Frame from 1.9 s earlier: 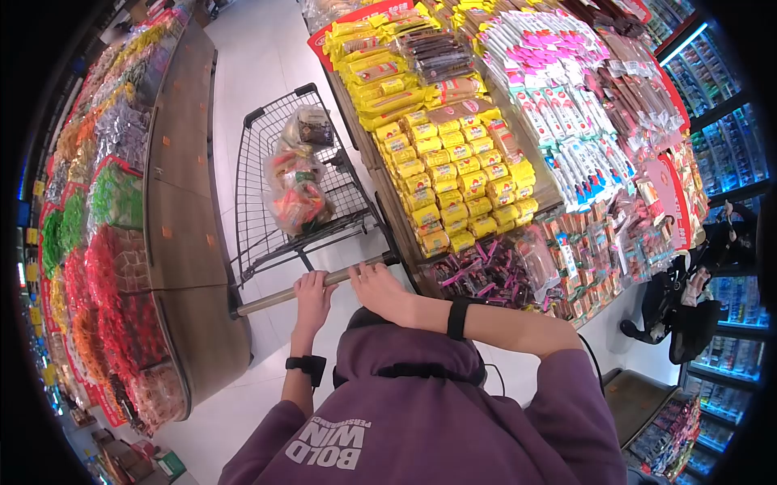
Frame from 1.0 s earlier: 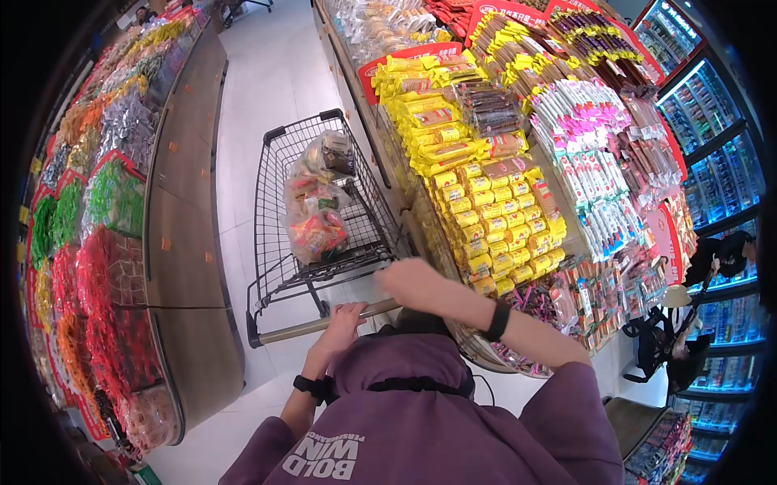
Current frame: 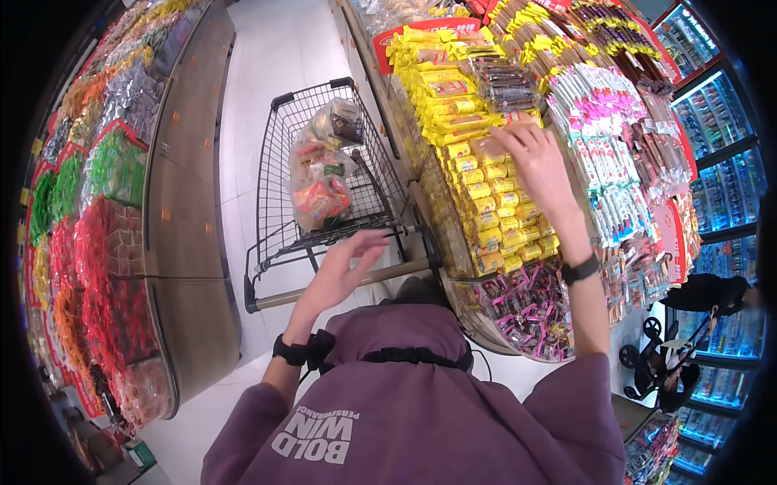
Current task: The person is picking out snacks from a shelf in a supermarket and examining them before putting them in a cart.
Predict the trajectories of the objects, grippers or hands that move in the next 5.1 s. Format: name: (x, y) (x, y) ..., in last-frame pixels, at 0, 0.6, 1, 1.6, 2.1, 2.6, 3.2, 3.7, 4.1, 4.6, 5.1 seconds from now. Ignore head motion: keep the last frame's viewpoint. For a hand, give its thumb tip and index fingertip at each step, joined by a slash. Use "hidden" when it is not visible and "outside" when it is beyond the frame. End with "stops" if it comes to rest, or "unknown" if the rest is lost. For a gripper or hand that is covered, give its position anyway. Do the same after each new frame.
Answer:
clear pack of round brown hawthorn slices: (500, 145) (392, 237) (395, 250) (407, 244) (421, 243) (417, 251) (426, 273) (425, 273) (426, 241) (473, 218) (428, 112)
left hand: (383, 253)/(387, 234) (361, 256)/(354, 230) (362, 273)/(360, 258) (383, 258)/(377, 224) (399, 271)/(397, 247) (403, 282)/(394, 244) (399, 281)/(400, 261) (401, 278)/(403, 260) (419, 271)/(412, 243) (473, 234)/(471, 202) (444, 118)/(437, 104)
right hand: (519, 155)/(497, 130) (431, 252)/(430, 209) (422, 265)/(422, 248) (430, 249)/(439, 209) (426, 258)/(435, 231) (428, 268)/(436, 227) (435, 278)/(434, 259) (434, 274)/(440, 246) (449, 243)/(458, 213) (492, 215)/(497, 203) (471, 200)/(465, 187)

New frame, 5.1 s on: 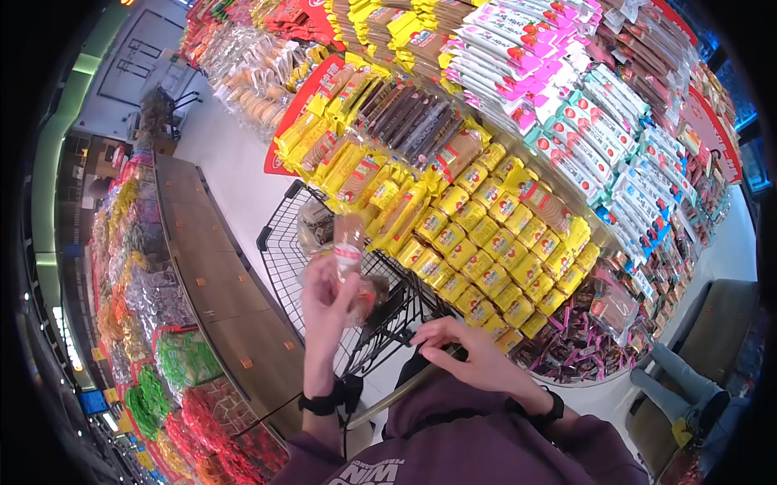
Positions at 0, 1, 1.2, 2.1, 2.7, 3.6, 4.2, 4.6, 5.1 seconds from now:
clear pack of round brown hawthorn slices: (347, 252) (347, 85) (345, 85) stops
purple snack stick with yellow ends: hidden (362, 95) (362, 95) (360, 98) (322, 135) (369, 304) (369, 306) (348, 314) (369, 281)
left hand: (355, 273)/(341, 253) (342, 97)/(338, 80) (340, 98)/(338, 79) (348, 104)/(338, 101) (297, 141)/(325, 145) (331, 320)/(332, 319) (326, 332)/(317, 310) (332, 318)/(332, 303) (357, 297)/(354, 286)
right hand: (428, 354)/(420, 334) (396, 350)/(395, 339) (392, 348)/(391, 337) (385, 343)/(385, 333) (385, 341)/(386, 332) (376, 328)/(391, 297) (377, 333)/(388, 319) (341, 345)/(350, 337) (362, 302)/(367, 272)

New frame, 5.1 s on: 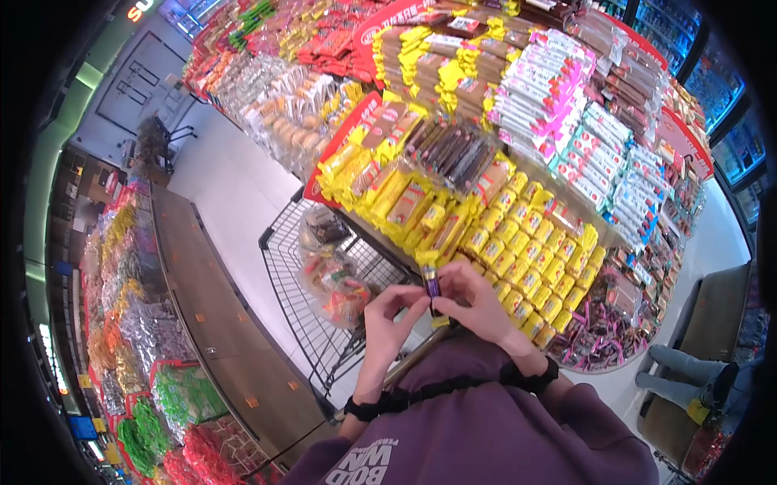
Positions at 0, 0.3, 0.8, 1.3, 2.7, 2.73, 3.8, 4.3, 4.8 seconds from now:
purple snack stick with yellow ends: (432, 289) (424, 289) (465, 270) (455, 265) (484, 259) (484, 259) (479, 269) (482, 260) (488, 259)
left hand: (425, 302)/(421, 293) (419, 302)/(414, 292) (459, 293)/(452, 272) (463, 294)/(445, 266) (480, 287)/(468, 261) (480, 287)/(468, 260) (477, 289)/(467, 265) (490, 289)/(474, 256) (496, 295)/(491, 266)
right hand: (435, 303)/(437, 277) (432, 304)/(431, 281) (469, 284)/(479, 266) (463, 272)/(465, 248) (485, 274)/(496, 242) (485, 274)/(496, 241) (483, 279)/(490, 258) (497, 266)/(498, 254) (493, 273)/(496, 251)

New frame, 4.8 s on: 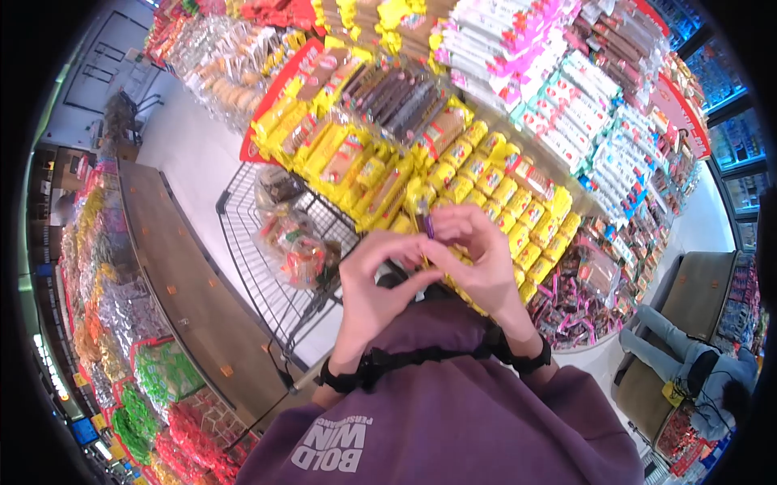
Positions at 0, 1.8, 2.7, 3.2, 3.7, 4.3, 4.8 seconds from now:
yellow pack of hawthorn slices: (531, 177) (531, 177) (531, 177) (520, 173) (523, 176) (523, 188) (555, 259)

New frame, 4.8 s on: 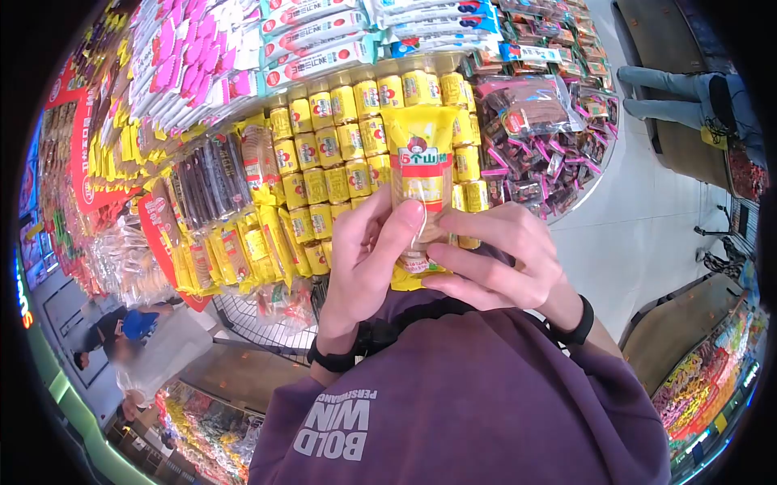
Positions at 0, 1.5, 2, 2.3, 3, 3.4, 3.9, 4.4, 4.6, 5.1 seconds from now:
black wire shopping cart: (273, 318) (273, 318) (273, 318) (273, 318) (273, 318) (273, 318) (232, 329) (228, 327) (224, 327) (236, 326)
yellow pack of hawthorn slices: (421, 194) (401, 221) (366, 220) (325, 227) (264, 297) (222, 299) (193, 309) (182, 297) (181, 298) (190, 302)
left hand: (410, 207)/(431, 187) (383, 239)/(387, 215) (386, 251)/(333, 209) (339, 256)/(291, 222) (251, 308)/(247, 304) (264, 316)/(263, 313) (282, 318)/(284, 318) (272, 325)/(271, 313) (265, 326)/(265, 314) (203, 329)/(200, 315)
right hand: (436, 273)/(441, 250) (438, 256)/(411, 263) (379, 234)/(388, 186) (326, 248)/(329, 205) (260, 311)/(260, 282) (219, 316)/(213, 281) (187, 325)/(187, 291) (175, 319)/(183, 284) (175, 321)/(182, 283) (179, 317)/(168, 296)

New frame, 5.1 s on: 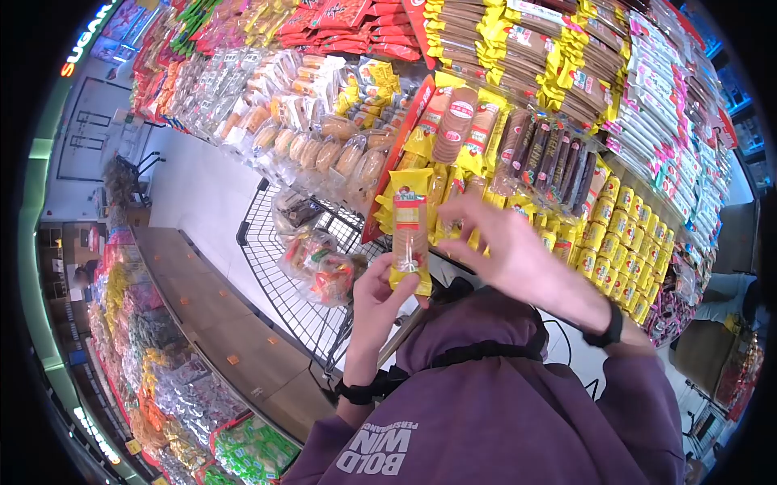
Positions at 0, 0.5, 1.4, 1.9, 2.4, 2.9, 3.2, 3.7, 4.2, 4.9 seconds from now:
clear pack of round brown hawthorn slices: (455, 124) (453, 136) (454, 67) (442, 188) (422, 236) (426, 237) (422, 238) (478, 204) (502, 219) (502, 219)
yellow pack of hawthorn slices: (409, 230) (415, 218) (436, 198) (444, 197) (453, 196) (453, 196) (453, 196) (453, 196) hidden hidden
purple snack stick with yellow ends: (498, 139) (498, 139) (498, 139) (495, 139) (493, 139) (496, 143) (486, 109) (528, 95) (495, 167) (469, 193)
left hand: (415, 276)/(414, 256) (422, 263)/(420, 244) (423, 230)/(410, 204) (450, 222)/(441, 200) (429, 259)/(423, 242) (432, 260)/(424, 242) (427, 259)/(420, 244) (480, 223)/(463, 201) (494, 194)/(468, 160) (447, 193)/(418, 161)
right hand: (449, 243)/(452, 206) (461, 123)/(434, 113) (458, 89)/(463, 55) (481, 194)/(460, 168) (505, 140)/(490, 128) (502, 150)/(494, 135) (493, 114)/(495, 103) (526, 114)/(525, 85) (497, 181)/(507, 149) (515, 226)/(502, 169)

